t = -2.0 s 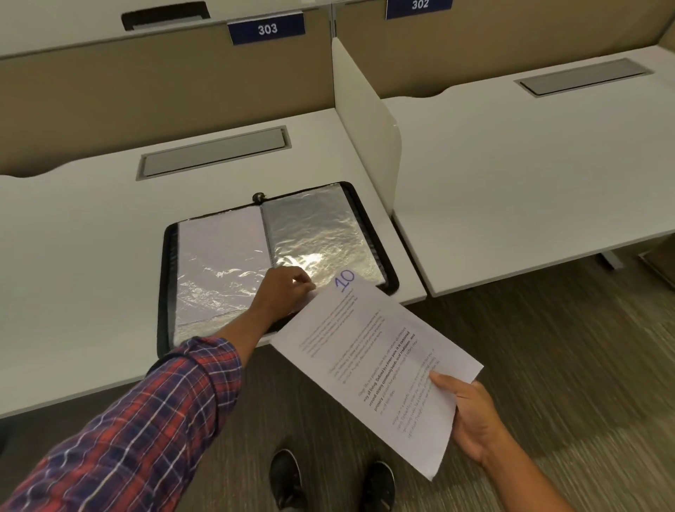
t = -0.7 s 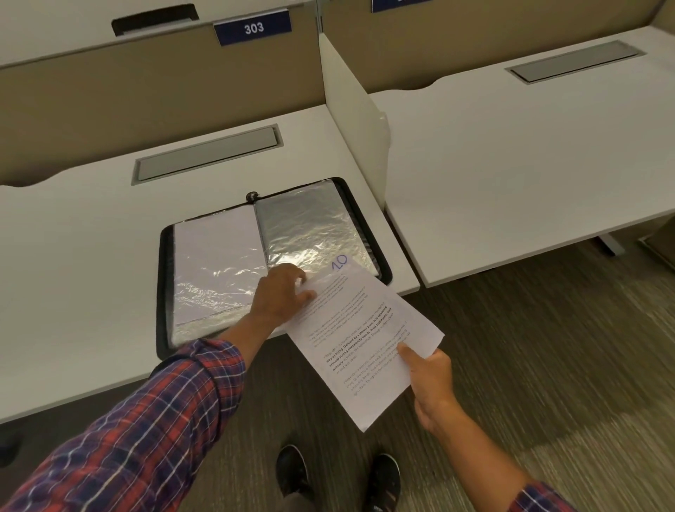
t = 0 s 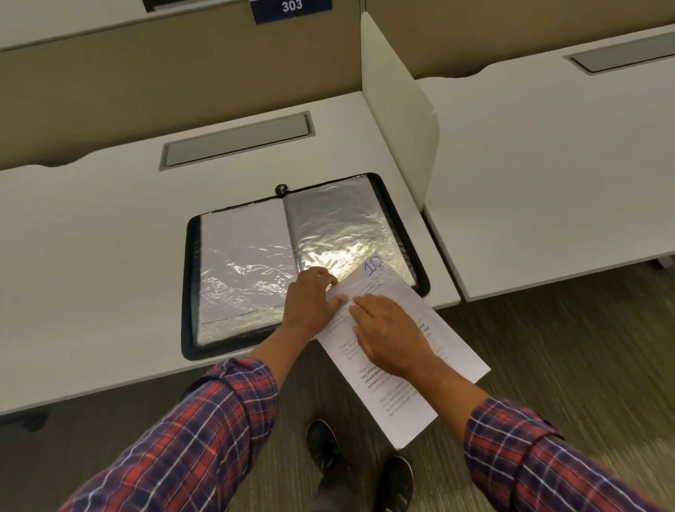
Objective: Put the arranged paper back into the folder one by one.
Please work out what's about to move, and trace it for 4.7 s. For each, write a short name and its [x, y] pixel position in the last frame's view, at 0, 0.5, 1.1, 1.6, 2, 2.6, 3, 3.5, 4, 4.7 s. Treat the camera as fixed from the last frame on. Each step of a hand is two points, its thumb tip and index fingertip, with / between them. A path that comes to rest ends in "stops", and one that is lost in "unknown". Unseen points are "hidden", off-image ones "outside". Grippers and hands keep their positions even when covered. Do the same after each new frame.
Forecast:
printed paper sheet marked 10: [397, 348] [386, 348] [362, 334] [362, 330] [365, 329] [367, 327] [354, 289] [348, 265] [340, 242] [338, 234]
left hand: [345, 296]/[333, 282] [327, 281]/[324, 280] [323, 288]/[324, 287] [344, 292]/[344, 278] [346, 292]/[347, 276] [346, 289]/[344, 292] [349, 289]/[347, 291] [347, 287]/[346, 283] [342, 286]/[342, 284] [331, 288]/[329, 281]
right hand: [353, 331]/[353, 307] [335, 330]/[337, 288] [316, 306]/[328, 270] [382, 310]/[391, 297] [417, 346]/[420, 343] [394, 378]/[396, 367] [386, 335]/[387, 323] [367, 314]/[368, 308] [358, 289]/[351, 290] [392, 276]/[388, 284]

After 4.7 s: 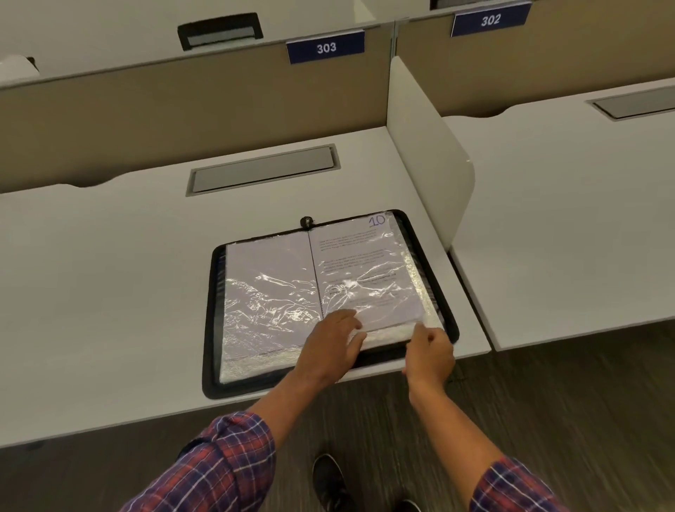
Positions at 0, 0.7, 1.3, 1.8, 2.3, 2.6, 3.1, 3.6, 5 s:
left hand: [359, 332]/[356, 323] [247, 330]/[230, 324] [210, 322]/[223, 329] [198, 317]/[222, 325] [225, 324]/[222, 323] [227, 318]/[227, 316] [286, 280]/[280, 273] [403, 272]/[387, 257] [262, 303]/[247, 305]
right hand: [423, 323]/[418, 331] [324, 332]/[341, 299] [212, 362]/[239, 333] [249, 319]/[251, 333] [387, 292]/[382, 301] [411, 305]/[417, 302] [388, 285]/[397, 271] [411, 263]/[394, 265] [401, 304]/[416, 287]

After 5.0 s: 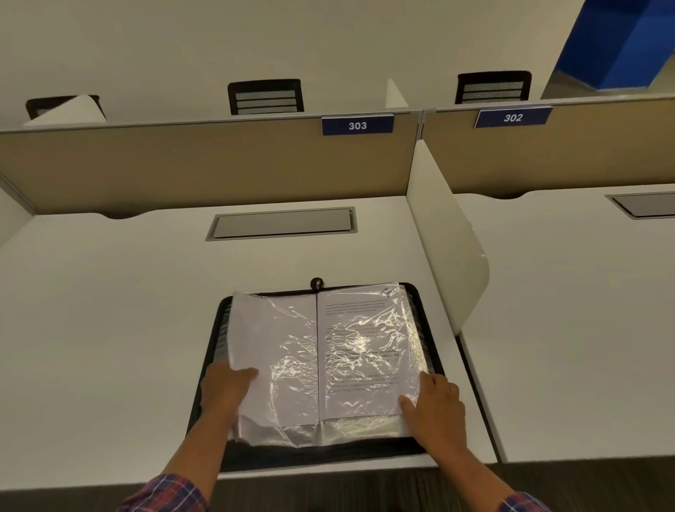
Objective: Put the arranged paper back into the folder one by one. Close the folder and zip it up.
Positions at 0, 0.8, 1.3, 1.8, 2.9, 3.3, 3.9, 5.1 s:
black zippered document folder: [322, 369] [318, 374] [319, 373] [319, 370] [281, 338] [313, 333] [343, 334] [334, 321]
left hand: [260, 371]/[244, 370] [333, 325]/[366, 343] [343, 358]/[342, 360] [272, 391]/[248, 369] [214, 290]/[210, 274] [303, 294]/[307, 277] [353, 342]/[338, 309] [278, 252]/[268, 253]
right hand: [403, 394]/[420, 375] [348, 356]/[355, 339] [412, 375]/[414, 361] [408, 388]/[436, 370] [367, 365]/[388, 347] [347, 300]/[339, 296] [386, 328]/[385, 324] [310, 254]/[308, 248]

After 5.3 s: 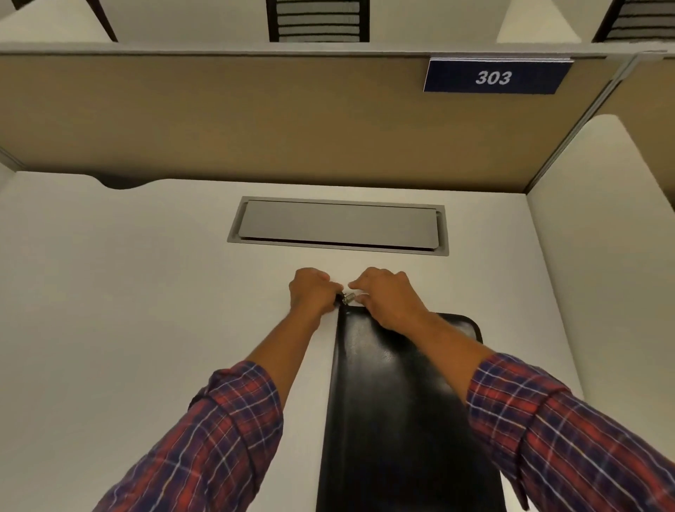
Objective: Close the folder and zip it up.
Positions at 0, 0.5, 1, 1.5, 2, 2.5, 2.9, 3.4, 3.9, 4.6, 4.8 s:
black zippered document folder: [409, 412] [407, 412] [405, 415] [423, 414] [431, 415] [420, 408] [413, 451] [392, 402] [425, 395] [439, 373] [423, 352]
left hand: [341, 288]/[328, 282] [332, 290]/[324, 284] [325, 290]/[321, 282] [467, 310]/[466, 300] [444, 272]/[454, 270] [365, 243]/[376, 215] [401, 394]/[434, 349] [360, 344]/[361, 297] [436, 380]/[465, 357] [459, 370]/[468, 342] [461, 368]/[468, 340]
right hand: [359, 295]/[350, 282] [368, 296]/[363, 300] [467, 309]/[463, 314] [484, 301]/[483, 304] [509, 298]/[505, 295] [460, 387]/[449, 371] [430, 405]/[431, 381] [507, 472]/[495, 451] [557, 436]/[556, 442] [569, 445]/[582, 458] [524, 433]/[525, 428]

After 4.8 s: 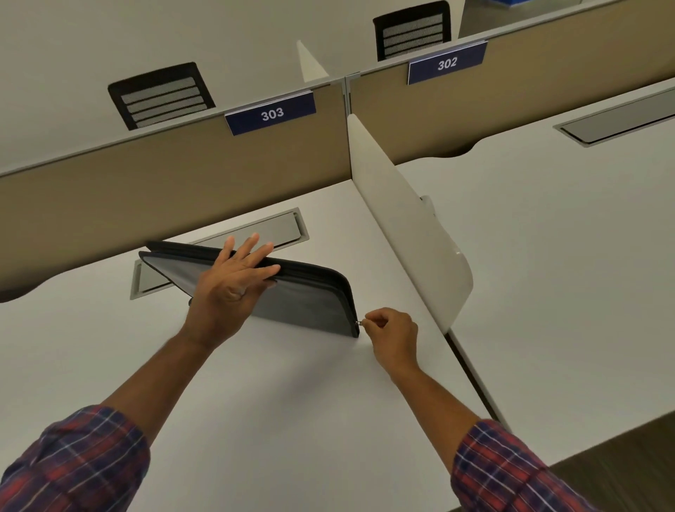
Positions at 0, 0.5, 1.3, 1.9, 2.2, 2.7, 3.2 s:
black zippered document folder: [266, 291] [269, 290] [254, 302] [145, 331] [150, 365] [170, 374] [173, 375]
left hand: [272, 283]/[276, 266] [274, 281]/[278, 265] [213, 310]/[187, 294] [84, 369]/[109, 375] [90, 393]/[102, 398] [118, 396]/[126, 402] [140, 398]/[132, 383]
right hand: [365, 321]/[367, 318] [368, 318]/[364, 311] [276, 280]/[283, 274] [200, 336]/[203, 327] [206, 384]/[219, 374] [223, 384]/[236, 386] [217, 383]/[246, 356]

